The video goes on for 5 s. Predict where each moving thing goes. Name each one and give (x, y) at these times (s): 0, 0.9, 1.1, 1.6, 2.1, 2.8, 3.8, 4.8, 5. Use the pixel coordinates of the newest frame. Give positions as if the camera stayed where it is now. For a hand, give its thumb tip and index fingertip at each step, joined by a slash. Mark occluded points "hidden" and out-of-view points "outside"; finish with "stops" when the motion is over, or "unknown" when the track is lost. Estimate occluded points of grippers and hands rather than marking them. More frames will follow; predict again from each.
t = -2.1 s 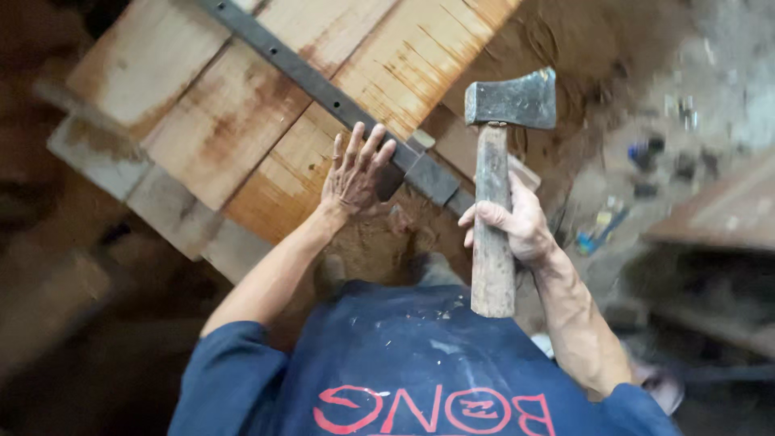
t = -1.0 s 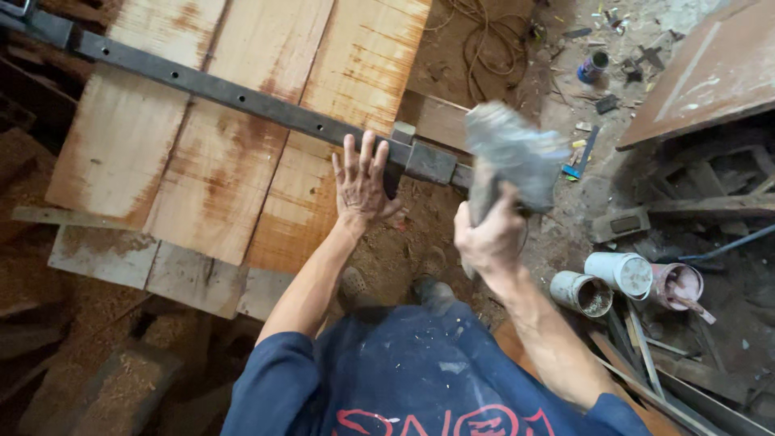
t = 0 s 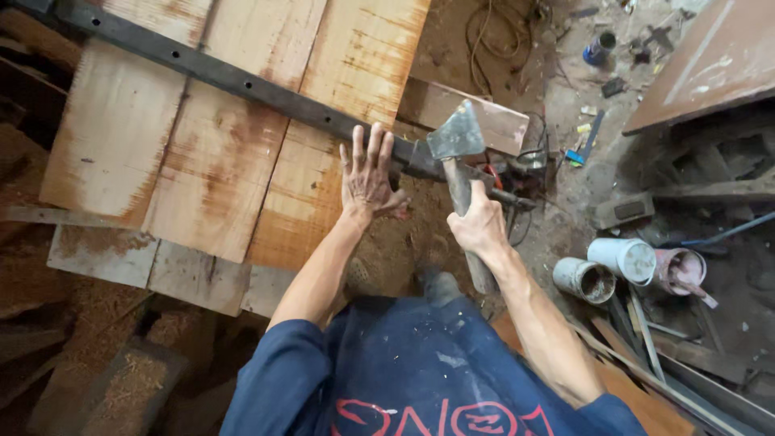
hatchet with wooden handle: (460, 184) (357, 71) (370, 72) stops
small dark wooden block: (395, 178) hidden hidden (391, 184) (381, 218) (376, 207) (400, 184) (388, 178) (385, 173)
left hand: (404, 192)/(386, 131) (399, 172)/(380, 119) (400, 180)/(380, 125) (394, 189)/(376, 133) (394, 183)/(391, 134) (403, 180)/(397, 136) (397, 190)/(392, 129) (389, 187)/(383, 141) (385, 190)/(379, 142)
right hand: (456, 211)/(471, 182) (391, 130)/(394, 123) (406, 193)/(402, 195) (400, 159)/(374, 152) (379, 202)/(369, 203) (374, 193)/(370, 178) (389, 170)/(380, 151) (386, 171)/(381, 156) (416, 190)/(413, 179)

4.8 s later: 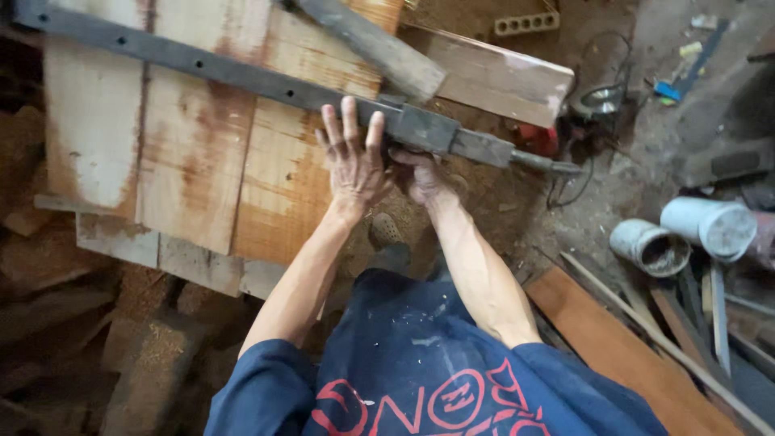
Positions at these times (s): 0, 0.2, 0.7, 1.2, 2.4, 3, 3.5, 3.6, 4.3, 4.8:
long steel bar clamp: (246, 79) (244, 79) (245, 75) (247, 78) (238, 77) (247, 64) (244, 60) (243, 62) (242, 70) (238, 73)
metal clamp crank handle: hidden hidden (541, 176) (578, 253) (558, 148) (550, 217) (581, 241) (591, 247) (605, 91) (569, 114)
left hand: (395, 161)/(377, 112) (390, 165)/(374, 113) (389, 163)/(372, 112) (394, 162)/(377, 113) (387, 171)/(374, 113) (394, 152)/(381, 95) (389, 150)/(376, 93) (388, 150)/(375, 96) (388, 160)/(379, 109) (390, 161)/(374, 105)
right hand: (386, 146)/(384, 125) (429, 164)/(427, 148) (521, 164)/(525, 168) (609, 243)/(588, 217) (536, 77)/(524, 77) (542, 251)/(522, 271) (588, 296)/(600, 285) (613, 301)/(619, 293) outside (598, 12)/(591, 3)

